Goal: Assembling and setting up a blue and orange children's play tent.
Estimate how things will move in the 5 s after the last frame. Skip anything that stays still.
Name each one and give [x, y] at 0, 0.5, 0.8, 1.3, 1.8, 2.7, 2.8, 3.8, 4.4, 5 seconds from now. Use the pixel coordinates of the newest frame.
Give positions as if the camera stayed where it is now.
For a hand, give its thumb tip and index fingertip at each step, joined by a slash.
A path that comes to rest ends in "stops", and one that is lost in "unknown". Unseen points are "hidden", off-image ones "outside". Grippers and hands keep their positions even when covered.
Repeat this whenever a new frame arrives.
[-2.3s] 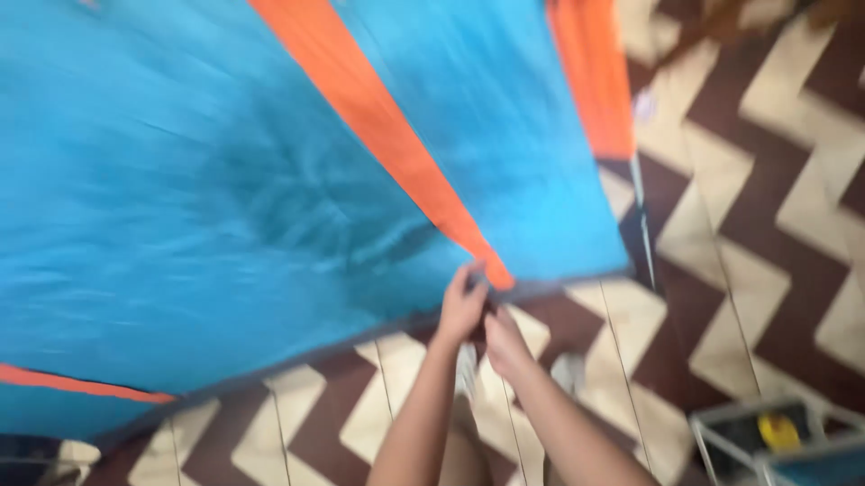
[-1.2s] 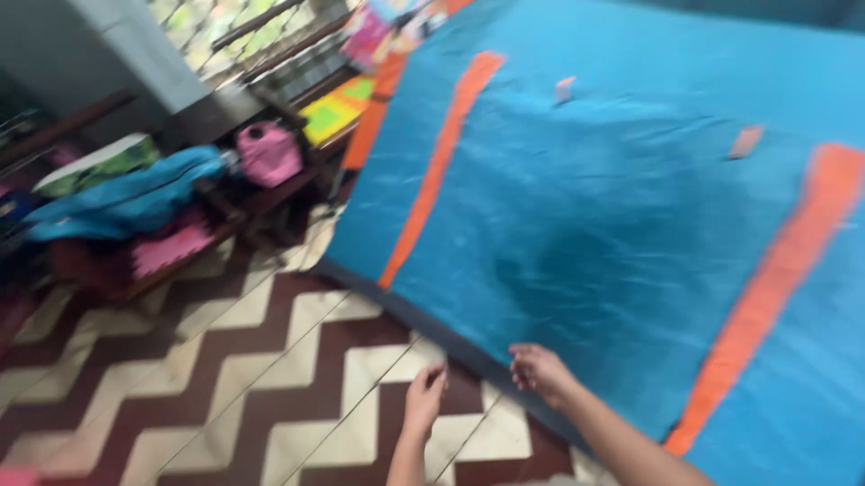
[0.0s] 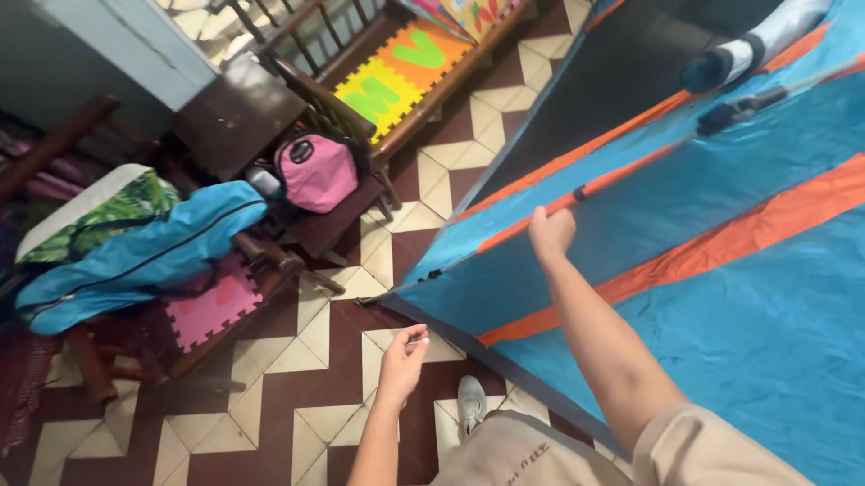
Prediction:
blue and orange play tent: [689, 216] [724, 233] [763, 247] [731, 210] [731, 71] outside outside outside outside outside
left hand: [425, 340]/[423, 327] [468, 287]/[470, 277] [498, 242]/[504, 236] [479, 142]/[488, 142] [538, 91]/[547, 95] outside outside outside outside outside
right hand: [541, 207]/[546, 213] [666, 274]/[678, 266] [713, 323]/[737, 325] [630, 289]/[646, 305] [669, 175]/[689, 176] outside outside outside outside outside

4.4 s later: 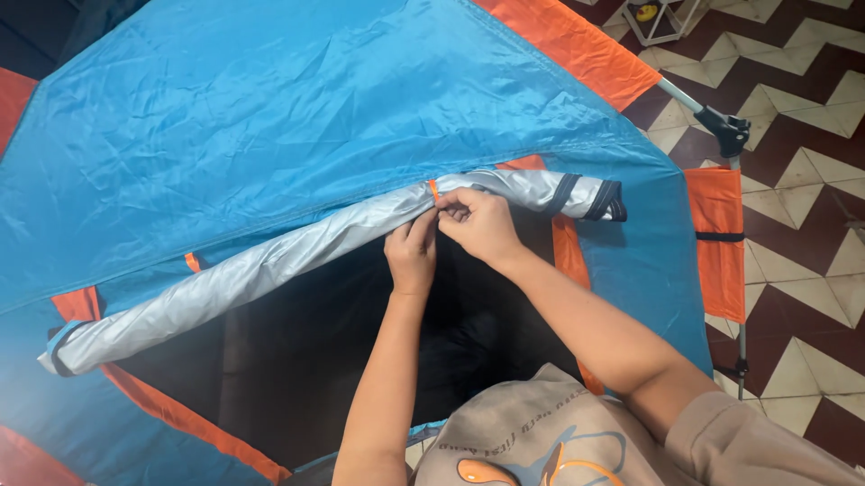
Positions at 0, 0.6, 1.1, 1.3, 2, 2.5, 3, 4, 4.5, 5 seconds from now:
blue and orange play tent: [365, 209] [364, 208] [354, 220] [349, 220] [347, 221] [342, 224] [340, 227] [344, 231] [346, 229] [345, 238]
left hand: [433, 220]/[434, 209] [434, 219]/[432, 203] [432, 215]/[425, 205] [430, 217]/[425, 206] [424, 208]/[421, 201] [424, 207]/[423, 201] [428, 201]/[424, 196] [423, 201]/[424, 205] [426, 205]/[424, 207] [448, 239]/[444, 237]
right hand: [440, 215]/[441, 202] [441, 214]/[441, 205] [434, 208]/[435, 197] [437, 207]/[435, 195] [443, 203]/[435, 194] [447, 187]/[434, 179] [443, 185]/[431, 178] [446, 194]/[442, 183] [448, 194]/[448, 183] [443, 230]/[439, 215]

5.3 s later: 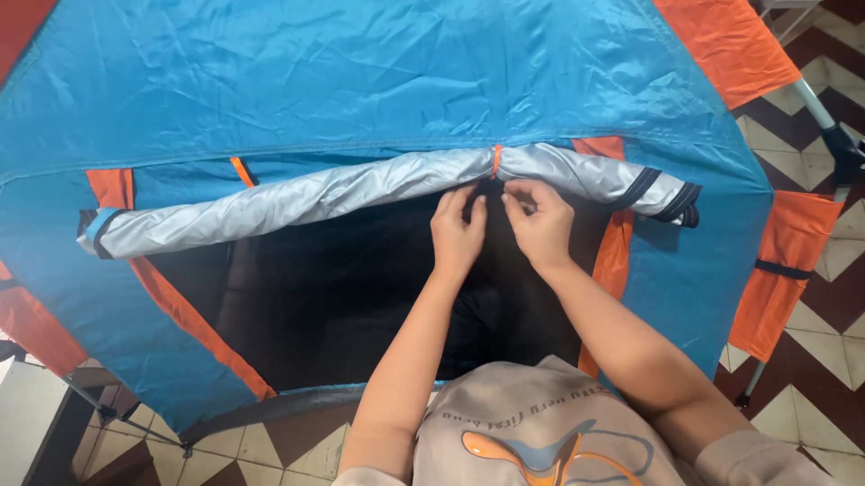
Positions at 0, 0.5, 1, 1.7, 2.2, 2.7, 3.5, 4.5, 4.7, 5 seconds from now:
blue and orange play tent: [392, 182] [395, 181] [388, 173] [389, 176] [387, 183] [389, 191] [412, 210] [284, 246] [271, 246] [256, 236]
left hand: [479, 196]/[475, 183] [496, 171]/[488, 170] [492, 152]/[497, 155] [489, 168]/[488, 164] [475, 183]/[472, 177] [459, 212]/[454, 201] [337, 289]/[300, 311] [141, 292]/[140, 292] [132, 301]/[130, 300] [110, 312]/[108, 306]
right hand: [506, 192]/[511, 182] [507, 177]/[502, 178] [503, 156]/[502, 145] [497, 165]/[496, 165] [500, 178]/[499, 174] [501, 191]/[492, 199] [421, 326]/[411, 314] [229, 314]/[234, 297] [192, 277]/[189, 256] [137, 213]/[131, 196]

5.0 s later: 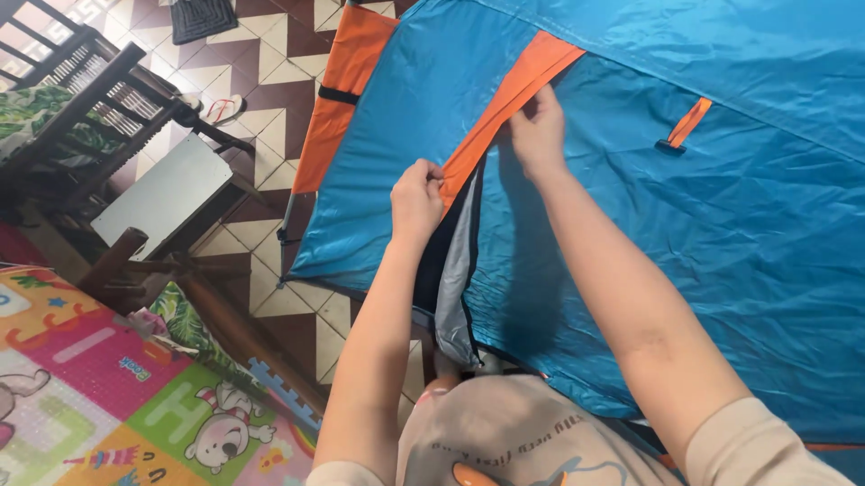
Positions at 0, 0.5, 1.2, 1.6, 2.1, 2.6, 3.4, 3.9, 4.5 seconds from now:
blue and orange play tent: [622, 189] [623, 182] [609, 211] [605, 216] [589, 217] [594, 202] [491, 184] [451, 229] [435, 256]
left hand: [430, 179]/[435, 175] [437, 174]/[440, 170] [430, 179]/[438, 171] [422, 211]/[427, 200] [388, 237]/[382, 233] [378, 271]/[377, 267] [373, 285]/[372, 282] [354, 289]/[350, 285] [354, 309]/[349, 310]
right hand: [507, 99]/[511, 80] [492, 102]/[513, 82] [470, 158]/[471, 153] [405, 234]/[409, 223] [397, 262]/[396, 257] [393, 277]/[391, 273] [394, 293]/[388, 285] [382, 303]/[379, 300] [376, 314]/[372, 310]

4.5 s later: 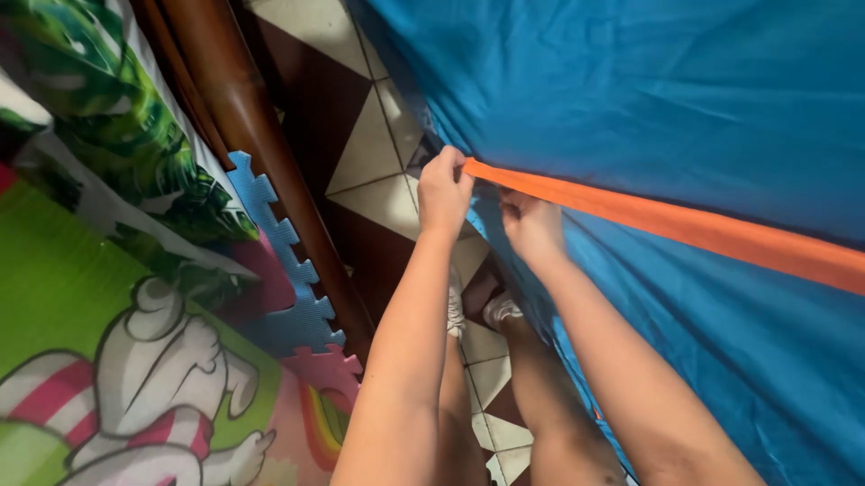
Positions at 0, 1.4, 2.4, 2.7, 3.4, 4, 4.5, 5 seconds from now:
blue and orange play tent: [676, 162] [630, 153] outside outside outside outside outside outside
left hand: [470, 168]/[460, 163] [450, 202]/[446, 183] outside outside outside outside outside outside
right hand: [504, 206]/[501, 193] [458, 184]/[452, 178] outside outside outside outside outside outside

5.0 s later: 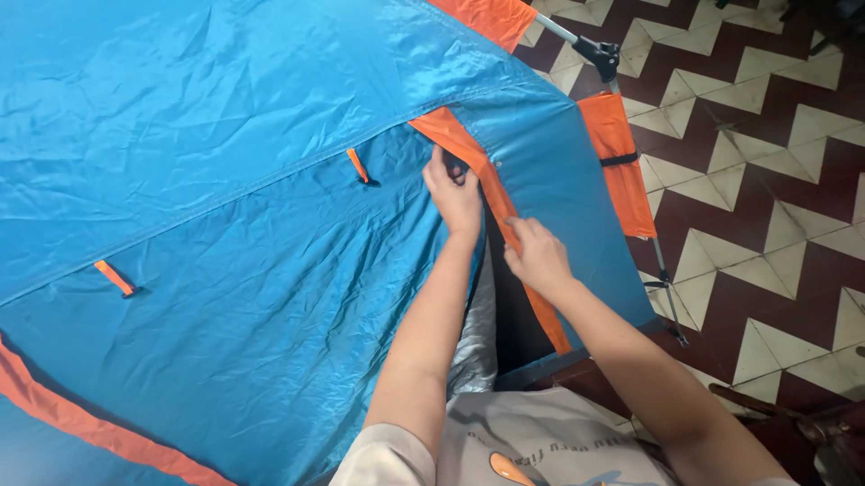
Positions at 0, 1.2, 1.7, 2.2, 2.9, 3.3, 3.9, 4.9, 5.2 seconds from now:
left hand: [473, 165]/[445, 145] [472, 166]/[466, 159] [472, 168]/[465, 162] [480, 172]/[477, 164] [461, 155]/[472, 142] [452, 158]/[469, 134] [460, 166]/[467, 142] [469, 179]/[466, 154] [484, 222]/[487, 199]
right hand: [507, 246]/[507, 220] [490, 190]/[492, 185] [496, 193]/[505, 197] [508, 175]/[519, 187] [474, 150]/[472, 159] [481, 150]/[480, 168] [478, 154]/[481, 169] [524, 242]/[528, 246] [520, 250]/[524, 258]

